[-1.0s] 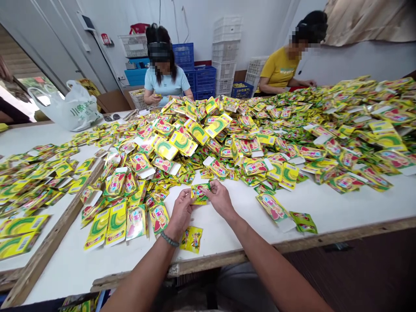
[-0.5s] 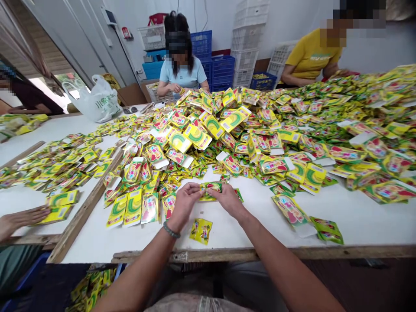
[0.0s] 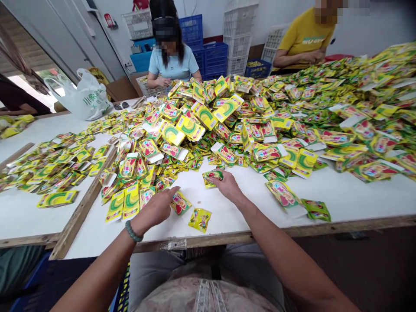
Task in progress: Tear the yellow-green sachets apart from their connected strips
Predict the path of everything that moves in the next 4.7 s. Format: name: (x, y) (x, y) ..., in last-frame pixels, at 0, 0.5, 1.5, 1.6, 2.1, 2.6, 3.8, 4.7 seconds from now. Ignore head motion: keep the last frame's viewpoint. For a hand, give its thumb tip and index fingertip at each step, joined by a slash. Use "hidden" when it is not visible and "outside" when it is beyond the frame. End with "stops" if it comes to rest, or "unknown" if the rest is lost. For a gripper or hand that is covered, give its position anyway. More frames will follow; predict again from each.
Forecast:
small yellow printed carton: (179, 203) (188, 188) (196, 190) (194, 190) (185, 192) (15, 218) stops
left hand: (166, 206)/(180, 189) (192, 192)/(185, 191) (200, 187)/(200, 182) (200, 186)/(199, 182) (189, 186)/(187, 181) (122, 179)/(123, 178) (180, 177)/(179, 180) (195, 183)/(196, 189)
right hand: (208, 177)/(209, 176) (209, 173)/(209, 168) (204, 177)/(204, 176) (205, 177)/(204, 175) (206, 175)/(205, 168) (210, 173)/(211, 174) (201, 180)/(201, 181) (204, 176)/(206, 175)

